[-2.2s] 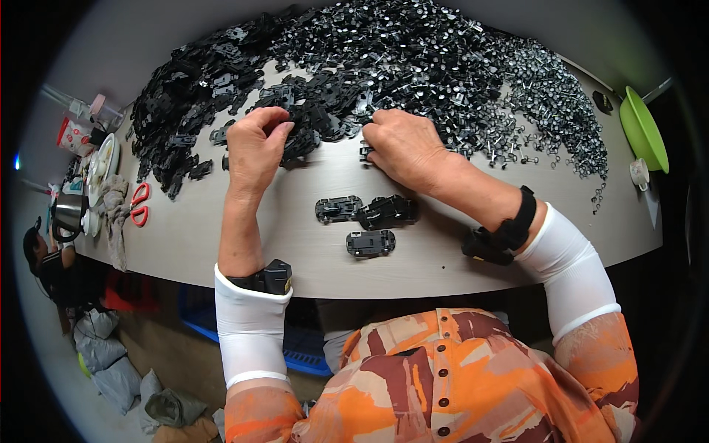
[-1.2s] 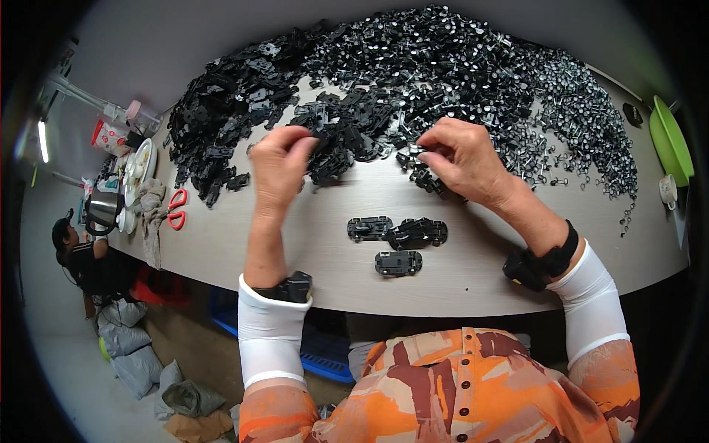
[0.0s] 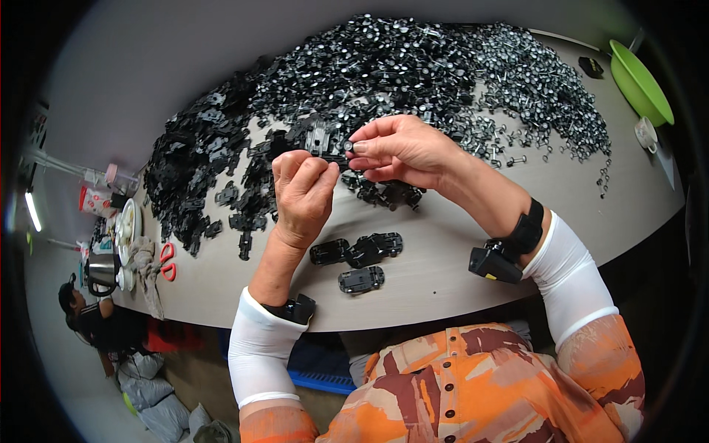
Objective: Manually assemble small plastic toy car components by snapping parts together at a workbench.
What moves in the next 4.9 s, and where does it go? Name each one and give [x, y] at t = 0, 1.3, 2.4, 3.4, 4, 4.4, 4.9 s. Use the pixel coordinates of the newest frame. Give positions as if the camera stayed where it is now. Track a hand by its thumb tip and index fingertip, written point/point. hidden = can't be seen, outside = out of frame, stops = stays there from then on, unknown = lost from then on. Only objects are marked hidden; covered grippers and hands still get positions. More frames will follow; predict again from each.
black toy car chassis: [328, 158] [320, 153] [338, 163] [339, 174] [365, 180] [362, 179] [381, 229]
metal axle with wheels: hidden hidden hidden [478, 168] [381, 176] [376, 173] hidden
left hand: [330, 172]/[338, 166] [321, 161]/[316, 134] [346, 175]/[345, 144] [337, 169]/[333, 163] [353, 177]/[350, 179] [341, 170]/[343, 170] [284, 208]/[285, 207]
right hand: [356, 145]/[353, 143] [349, 157]/[342, 154] [358, 169]/[362, 167] [479, 166]/[481, 163] [388, 185]/[374, 156] [378, 185]/[366, 158] [409, 246]/[393, 213]

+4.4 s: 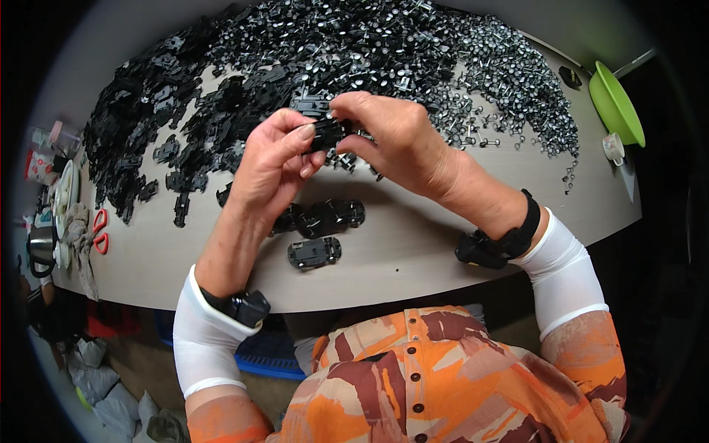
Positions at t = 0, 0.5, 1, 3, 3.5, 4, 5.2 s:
black toy car chassis with wheels: [332, 217] [332, 217] [298, 226] hidden hidden hidden hidden
black toy car chassis with wheels: [315, 253] [315, 253] [294, 256] hidden hidden hidden hidden
black toy car chassis: [327, 134] [340, 195] hidden hidden hidden hidden hidden
black toy car chassis: hidden hidden hidden [365, 153] [373, 159] [330, 115] [355, 131]
left hand: [304, 121]/[305, 123] [229, 166]/[230, 165] [221, 202]/[224, 197] [353, 157]/[359, 150] [358, 159]/[367, 153] [324, 120]/[323, 98] [358, 148]/[353, 108]
right hand: [343, 144]/[338, 110] [370, 217]/[356, 179] [328, 265]/[286, 197] [395, 147]/[397, 120] [384, 162]/[389, 138] [356, 120]/[358, 95] [378, 139]/[387, 138]

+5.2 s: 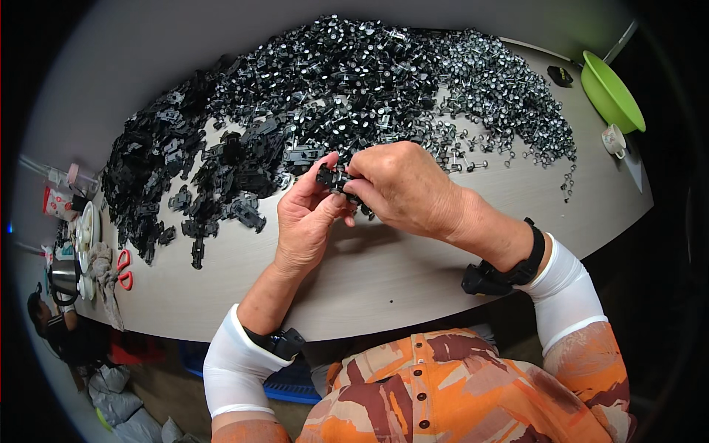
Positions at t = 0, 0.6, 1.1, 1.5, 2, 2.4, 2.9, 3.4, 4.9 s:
black toy car chassis: [333, 178] [340, 182] [334, 181] [336, 229] [349, 228] stops
black toy car chassis: [246, 214] [246, 214] [246, 214] [246, 214] [269, 200] [324, 194] [337, 186] [330, 183] [341, 187]
left hand: [340, 193]/[334, 154] [347, 201]/[342, 157] [306, 174]/[323, 140] [229, 217]/[230, 190] [263, 217]/[255, 196] [327, 203]/[325, 187] [338, 191]/[342, 182] [326, 185]/[328, 176] [341, 197]/[340, 185]
right hand: [355, 184]/[364, 180] [343, 189]/[361, 168] [327, 191]/[331, 176] [344, 243]/[336, 223] [343, 221]/[335, 203] [346, 187]/[343, 185] [359, 180]/[352, 179] [442, 172]/[449, 168] [363, 185]/[333, 153]

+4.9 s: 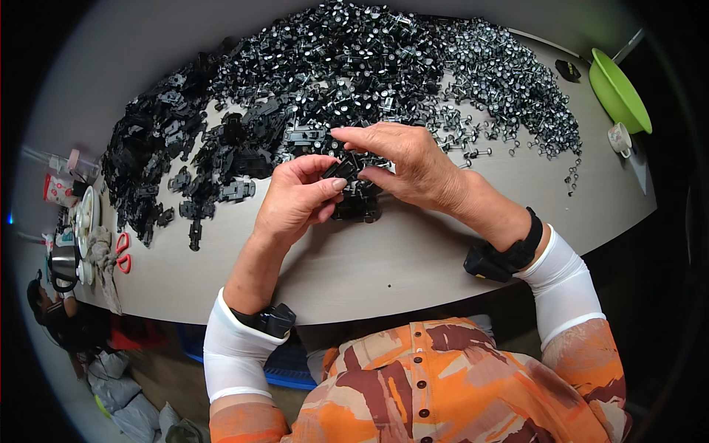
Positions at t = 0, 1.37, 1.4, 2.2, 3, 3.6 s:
black toy car chassis: [343, 169] [291, 139] [295, 142] [320, 151] [328, 154] [374, 165]
small motor with wheels: hidden [372, 186] [371, 186] [384, 160] [335, 154] hidden
left hand: [343, 179]/[343, 168] [269, 131]/[292, 118] [274, 132]/[296, 119] [326, 163]/[326, 127] [350, 175]/[335, 128] [314, 171]/[313, 130]
right hand: [366, 168]/[336, 133] [384, 184]/[377, 173] [383, 187]/[377, 177] [386, 161]/[385, 153] [346, 160]/[349, 155] [370, 173]/[369, 165]

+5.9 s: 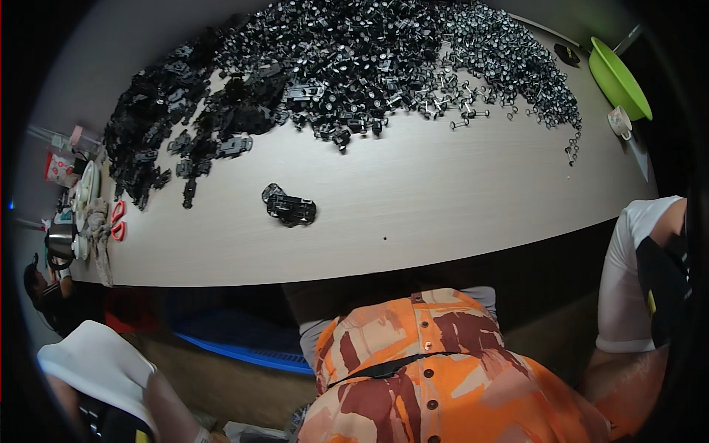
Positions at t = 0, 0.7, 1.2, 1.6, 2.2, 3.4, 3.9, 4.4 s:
black toy car chassis: hidden hidden hidden hidden hidden [318, 107] [313, 104] [330, 117]
small motor with wheels: hidden hidden hidden hidden [353, 136] [350, 134] [355, 137] [352, 106]

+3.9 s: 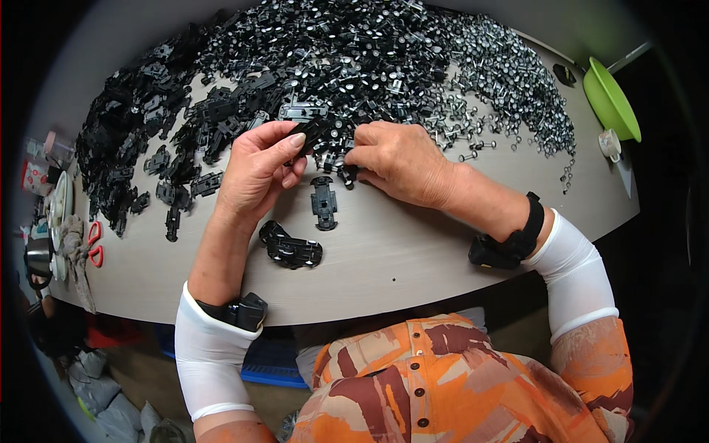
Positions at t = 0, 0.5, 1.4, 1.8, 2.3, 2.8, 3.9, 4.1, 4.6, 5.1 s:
black toy car chassis: [304, 137] [326, 164] [326, 155] [296, 130] [306, 138] [303, 136] [309, 147] [318, 155] [325, 155] [308, 184]
small motor with wheels: [349, 174] [351, 152] [337, 150] [319, 121] [314, 137] hidden hidden hidden hidden hidden
metal axle with wheels: hidden hidden hidden hidden hidden hidden hidden [427, 139] [341, 148] hidden
left hand: [300, 135]/[307, 129] [313, 169]/[327, 158] [316, 158]/[324, 147] [302, 144]/[293, 104] [314, 154]/[302, 106] [320, 153]/[310, 106] [301, 145]/[296, 138] [307, 149]/[297, 151] [311, 148]/[304, 152] [276, 125]/[274, 121]
right hand: [367, 170]/[359, 162] [362, 162]/[366, 173] [347, 151]/[337, 142] [327, 126]/[323, 118] [329, 138]/[333, 132] [326, 148]/[331, 139] [463, 162]/[470, 157] [436, 155]/[431, 144] [354, 156]/[332, 100] [336, 187]/[320, 150]

